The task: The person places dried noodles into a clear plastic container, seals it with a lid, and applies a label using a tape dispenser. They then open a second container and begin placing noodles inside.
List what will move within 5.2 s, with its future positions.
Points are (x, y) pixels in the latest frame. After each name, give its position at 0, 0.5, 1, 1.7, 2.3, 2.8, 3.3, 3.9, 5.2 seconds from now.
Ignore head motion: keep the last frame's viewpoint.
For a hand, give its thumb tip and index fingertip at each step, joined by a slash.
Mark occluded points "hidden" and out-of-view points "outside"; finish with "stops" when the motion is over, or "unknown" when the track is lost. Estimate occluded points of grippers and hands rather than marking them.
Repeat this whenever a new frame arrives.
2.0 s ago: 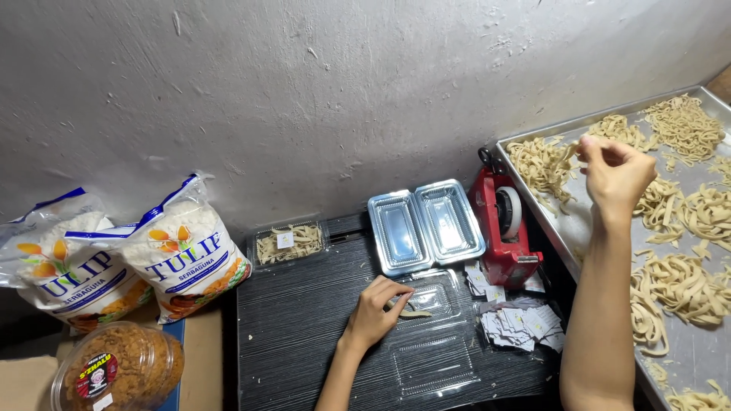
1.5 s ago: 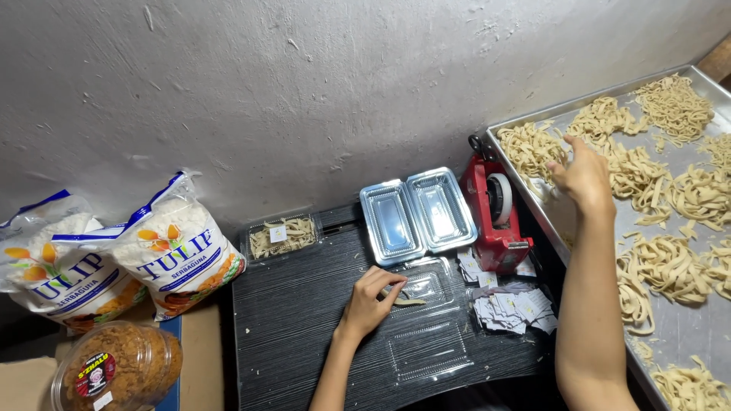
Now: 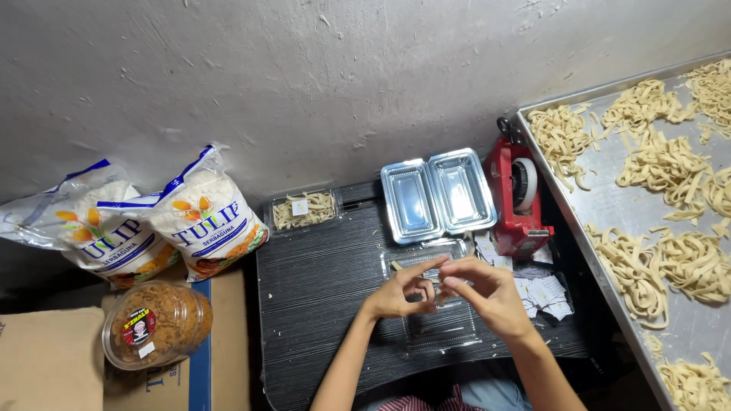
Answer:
small bunch of flat noodle strands: (441, 291) (434, 295) (426, 280) (424, 279) (418, 277) (427, 283) (423, 284) stops
left hand: (437, 312)/(447, 258) (430, 304)/(431, 301) (410, 281)/(403, 285) (408, 264)/(387, 273) (420, 275)/(397, 275) (414, 271)/(419, 271) (421, 278)/(426, 278) (417, 273)/(419, 268) (422, 280)/(422, 271)
right hand: (447, 283)/(440, 272) (461, 297)/(455, 284) (461, 274)/(459, 262) (451, 272)/(447, 260) (428, 282)/(422, 272) (441, 273)/(442, 270) (423, 280)/(421, 274) (423, 282)/(419, 268) (424, 273)/(426, 276)

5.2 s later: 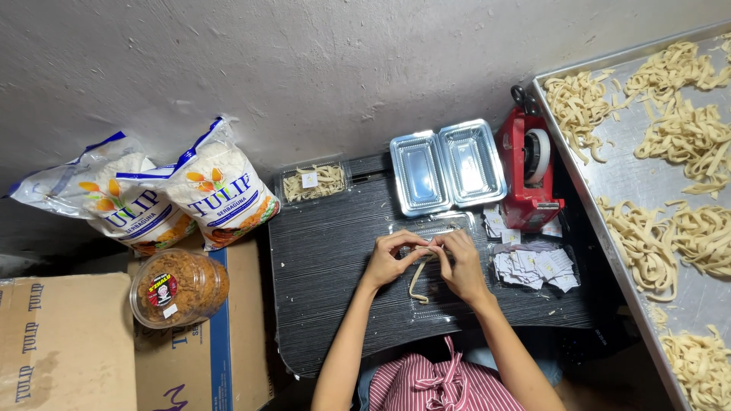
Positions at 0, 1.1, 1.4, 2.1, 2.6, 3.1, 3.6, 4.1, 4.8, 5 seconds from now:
left hand: (428, 252)/(428, 244) (424, 248)/(426, 242) (419, 245)/(421, 237) (421, 247)/(423, 236) (421, 244)/(422, 236) stops

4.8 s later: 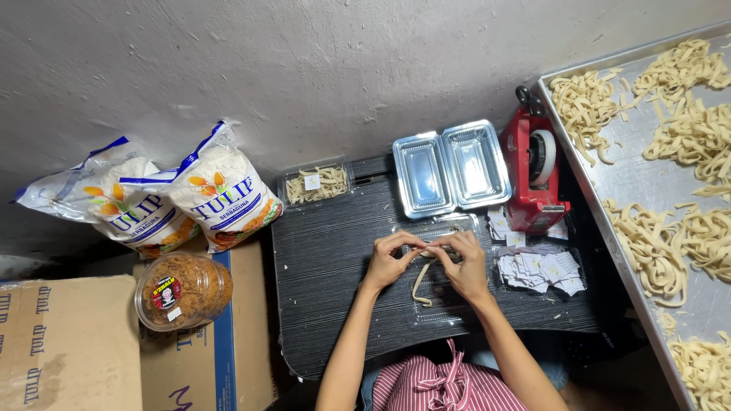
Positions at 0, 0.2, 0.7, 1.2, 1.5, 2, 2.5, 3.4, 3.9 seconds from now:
right hand: (431, 248)/(432, 247) (429, 249)/(429, 244) (439, 277)/(438, 254) (431, 276)/(434, 259) (423, 287)/(423, 273) (433, 265)/(435, 264) (438, 244)/(438, 242) (446, 245)/(446, 244) (438, 250)/(438, 249)

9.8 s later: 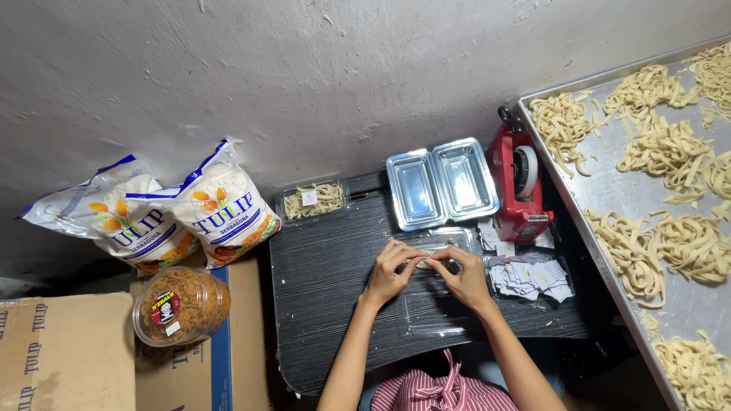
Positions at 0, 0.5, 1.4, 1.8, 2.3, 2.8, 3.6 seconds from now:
right hand: (427, 261)/(428, 258) (429, 260)/(432, 261) (432, 258)/(435, 260) (427, 264)/(430, 234) (434, 257)/(437, 258) (423, 266)/(424, 248) (427, 261)/(427, 247)

